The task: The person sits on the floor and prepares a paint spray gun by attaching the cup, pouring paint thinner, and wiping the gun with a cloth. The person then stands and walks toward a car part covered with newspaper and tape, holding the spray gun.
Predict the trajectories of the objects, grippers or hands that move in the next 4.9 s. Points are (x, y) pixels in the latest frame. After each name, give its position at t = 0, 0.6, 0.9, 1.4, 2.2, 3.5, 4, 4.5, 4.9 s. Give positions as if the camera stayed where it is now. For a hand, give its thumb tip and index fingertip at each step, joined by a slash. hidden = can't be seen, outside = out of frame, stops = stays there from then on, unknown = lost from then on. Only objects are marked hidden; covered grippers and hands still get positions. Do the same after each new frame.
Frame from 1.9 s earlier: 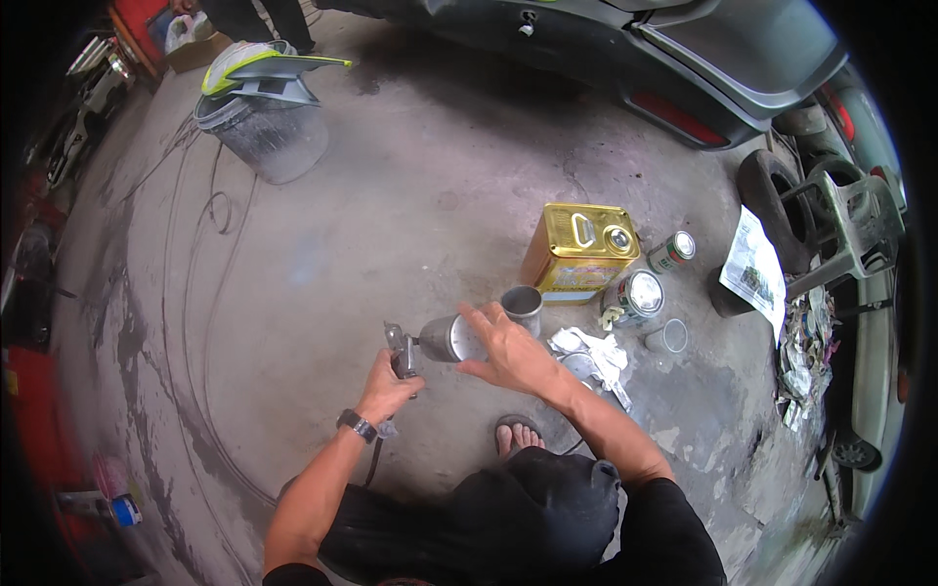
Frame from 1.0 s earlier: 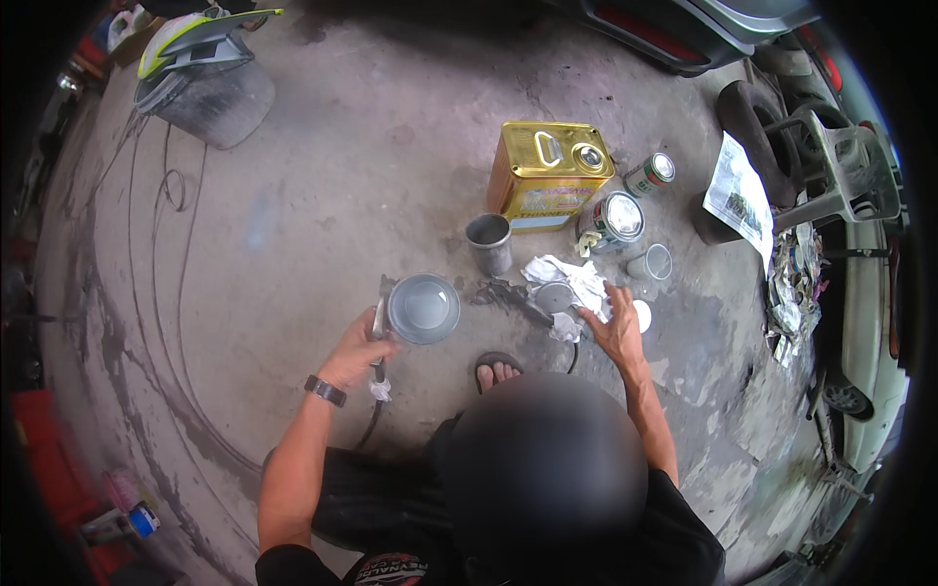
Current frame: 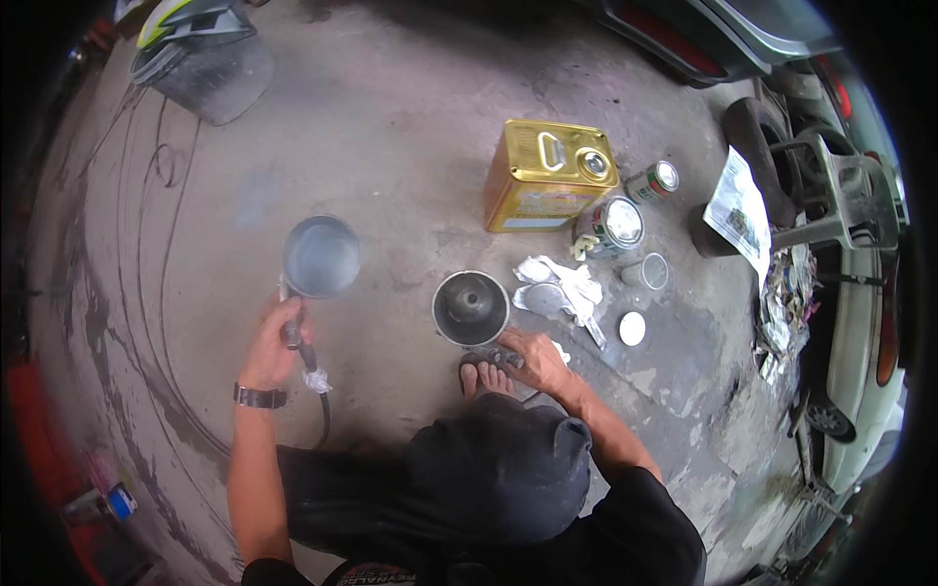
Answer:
silver spray gun with metal cup: (312, 275) (307, 244) (299, 230) (301, 224) (305, 265) (384, 268) (383, 273) (365, 272) (355, 271)
gray spray gun with dark metal cup: (475, 325) (683, 362) (734, 369) (507, 277) (414, 284) (458, 293) (473, 283) (480, 278) (483, 275)
left hand: (288, 300)/(300, 297) (288, 267)/(302, 264) (284, 253)/(295, 255) (279, 257)/(286, 269) (301, 303)/(273, 282) (382, 296)/(358, 285) (369, 296)/(363, 291) (354, 298)/(352, 290) (345, 297)/(348, 294)
right hand: (506, 365)/(486, 334) (663, 380)/(635, 371) (719, 381)/(697, 366) (523, 337)/(523, 340) (444, 336)/(436, 304) (473, 340)/(467, 317) (498, 323)/(508, 314) (509, 313)/(518, 304) (521, 325)/(530, 312)

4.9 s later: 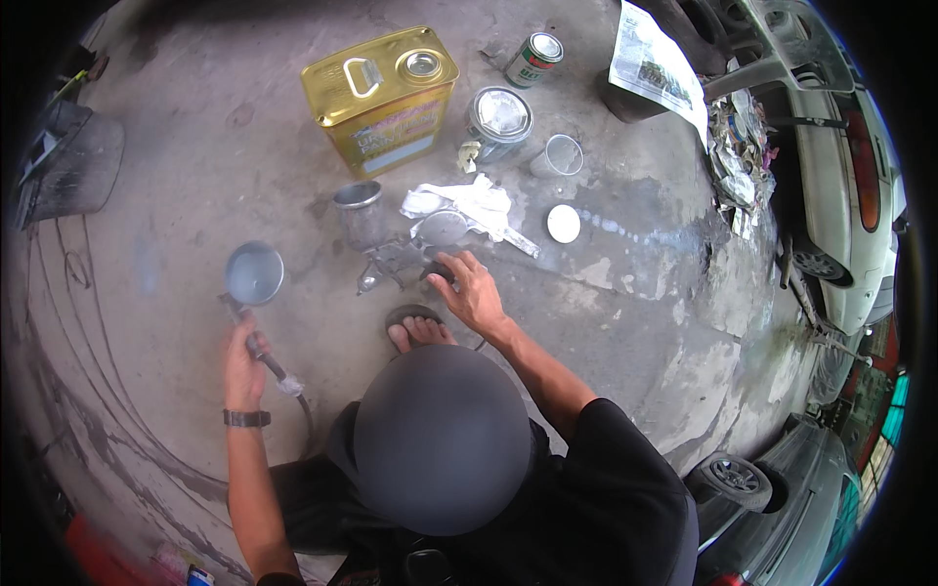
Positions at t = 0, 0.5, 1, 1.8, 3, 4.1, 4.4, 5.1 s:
silver spray gun with metal cup: (248, 289) (255, 293) (257, 293) (255, 300) (277, 296) (253, 269) (257, 259) (263, 262)
round speckled silver cup lid: (563, 224) (563, 224) (563, 224) (563, 224) (536, 222) stops
round gray metal lid: (441, 229) (437, 234) (460, 225) (441, 229) stops
gold rectangular paint thinner can: (381, 101) (381, 101) (381, 101) (381, 101) (381, 101) (374, 108) (318, 141) (299, 164)
left hand: (246, 320)/(252, 313) (253, 320)/(259, 313) (256, 320)/(260, 313) (253, 325)/(259, 321) (270, 325)/(271, 319) (247, 308)/(253, 309) (255, 286)/(263, 296) (266, 283)/(269, 295)
right hand: (436, 276)/(443, 258) (455, 229)/(467, 215) (485, 226)/(480, 229) (455, 239)/(463, 216) (530, 225)/(548, 206) (404, 136)/(404, 60) (359, 172)/(349, 75) (313, 188)/(262, 152)

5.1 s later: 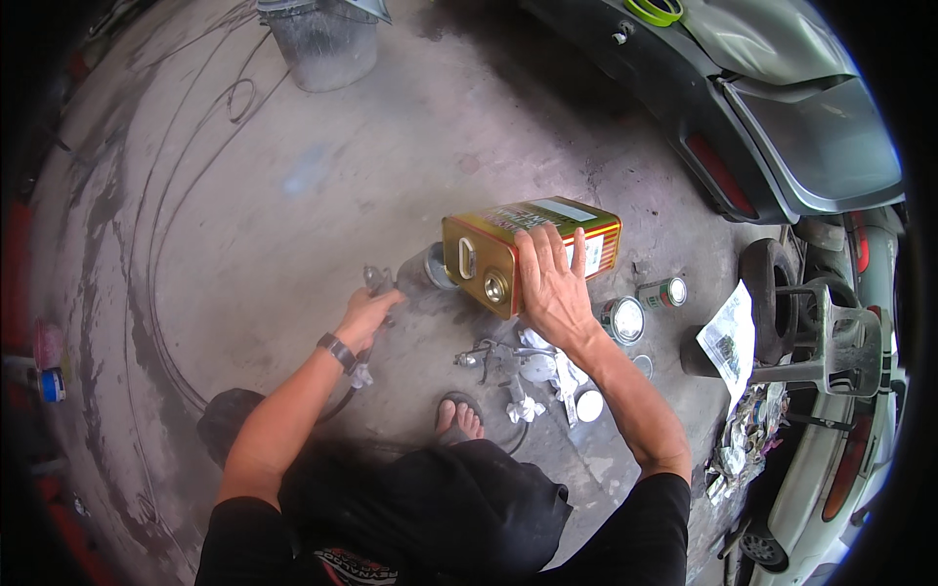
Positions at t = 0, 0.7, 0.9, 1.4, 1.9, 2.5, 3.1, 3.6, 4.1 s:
silver spray gun with metal cup: (412, 277) (431, 267) (434, 263) (418, 264) (389, 261) (379, 265) (377, 268) (367, 275) (366, 282)
round speckled silver cup lid: (589, 406) (589, 406) (589, 406) (589, 406) (589, 406) (585, 400) (598, 404) (589, 390) (581, 373)
gold rectangular paint thinner can: (528, 255) (547, 241) (549, 240) (524, 247) (591, 254) stops
left hand: (402, 292)/(391, 300) (423, 286)/(413, 291) (423, 282)/(412, 286) (398, 285)/(393, 288) (374, 277)/(380, 279) (365, 279)/(370, 282) (365, 283)/(370, 286) (354, 291)/(361, 295) (352, 297)/(359, 300)
right hand: (523, 277)/(525, 230) (528, 268)/(520, 219) (528, 267)/(519, 219) (526, 283)/(570, 220) (589, 279)/(628, 256) (574, 398)/(593, 398) (621, 412)/(599, 387) (619, 408)/(584, 360) (542, 390)/(618, 365)

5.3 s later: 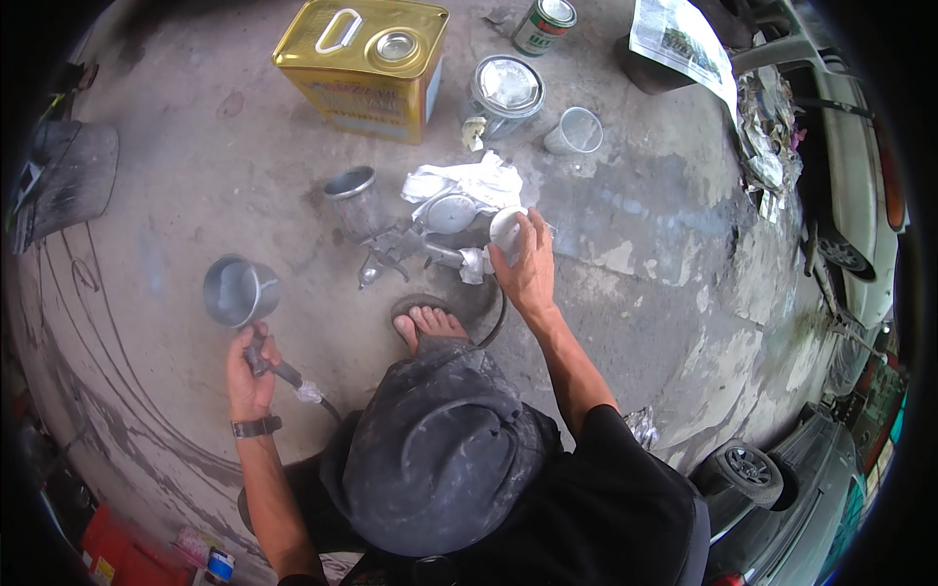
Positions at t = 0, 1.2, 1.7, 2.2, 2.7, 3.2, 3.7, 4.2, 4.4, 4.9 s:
silver spray gun with metal cup: (246, 311) (240, 298) (213, 306) (212, 304) (216, 302) (192, 309) (209, 261) (227, 281) (230, 288) (225, 269)
round speckled silver cup lid: (509, 231) (179, 323) (154, 346) (144, 367) (168, 348) (168, 276) (180, 236) (193, 276) (195, 275) (186, 259)
left hand: (246, 329)/(256, 323) (238, 323)/(244, 328) (214, 329)/(227, 331) (215, 329)/(230, 328) (222, 326)/(233, 329) (201, 330)/(215, 340) (219, 284)/(235, 290) (243, 289)/(264, 281) (247, 318)/(293, 313) (162, 375)/(173, 368)
right hand: (497, 249)/(522, 213) (213, 329)/(171, 272) (192, 337)/(150, 277) (192, 361)/(138, 306) (218, 342)/(151, 290) (155, 395)/(86, 355) (159, 329)/(93, 280) (291, 305)/(261, 276) (291, 320)/(293, 305) (278, 299)/(273, 276)

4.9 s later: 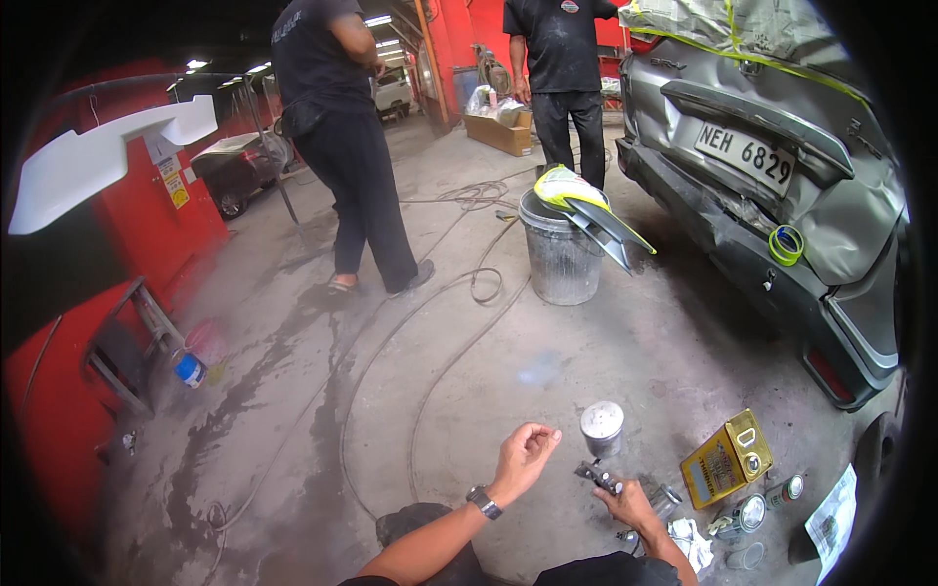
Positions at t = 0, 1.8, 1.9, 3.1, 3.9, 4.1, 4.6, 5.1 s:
silver spray gun with metal cup: (599, 448) (494, 388) (483, 388) (417, 404) (415, 415) (413, 418) (416, 408) (425, 408)
round speckled silver cup lid: (601, 419) (489, 336) (476, 336) (398, 357) (397, 368) (392, 374) (396, 368) (408, 366)
left hand: (558, 431)/(551, 434) (564, 465)/(574, 467) (558, 461)/(567, 460) (503, 451)/(511, 447) (503, 454)/(514, 452) (504, 457)/(514, 454) (497, 458)/(504, 454) (489, 465)/(498, 463)
right hand: (597, 492)/(604, 482) (505, 416)/(514, 435) (495, 416)/(508, 434) (428, 428)/(455, 445) (429, 439)/(458, 453) (431, 446)/(459, 457) (428, 442)/(450, 452) (431, 441)/(448, 451)

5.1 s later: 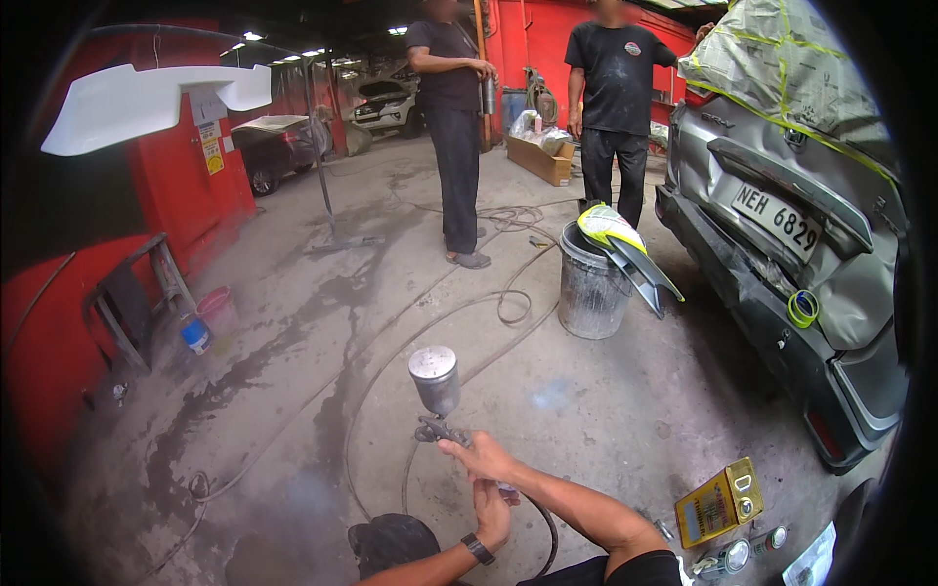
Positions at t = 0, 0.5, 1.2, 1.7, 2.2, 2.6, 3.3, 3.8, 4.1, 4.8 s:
silver spray gun with metal cup: (440, 407) (452, 392) (449, 354) (460, 390) (460, 391) (505, 379) (597, 479) (610, 490) (597, 500) (599, 495)
round speckled silver cup lid: (432, 362) (449, 344) (446, 310) (455, 342) (455, 342) (508, 326) (607, 447) (623, 462) (614, 473) (617, 473)
left hand: (489, 476)/(497, 475) (492, 466)/(500, 466) (492, 428)/(498, 425) (502, 464)/(512, 460) (499, 466)/(510, 463) (506, 456)/(511, 452) (551, 490)/(554, 500) (576, 514)/(572, 517) (585, 515)/(574, 516) (589, 515)/(583, 533)
right hand: (441, 442)/(454, 454) (446, 422)/(459, 438) (445, 382)/(459, 399) (452, 418)/(463, 427) (450, 420)/(471, 439) (488, 412)/(494, 403) (575, 512)/(588, 491) (587, 525)/(605, 502) (581, 530)/(596, 508) (576, 532)/(589, 510)

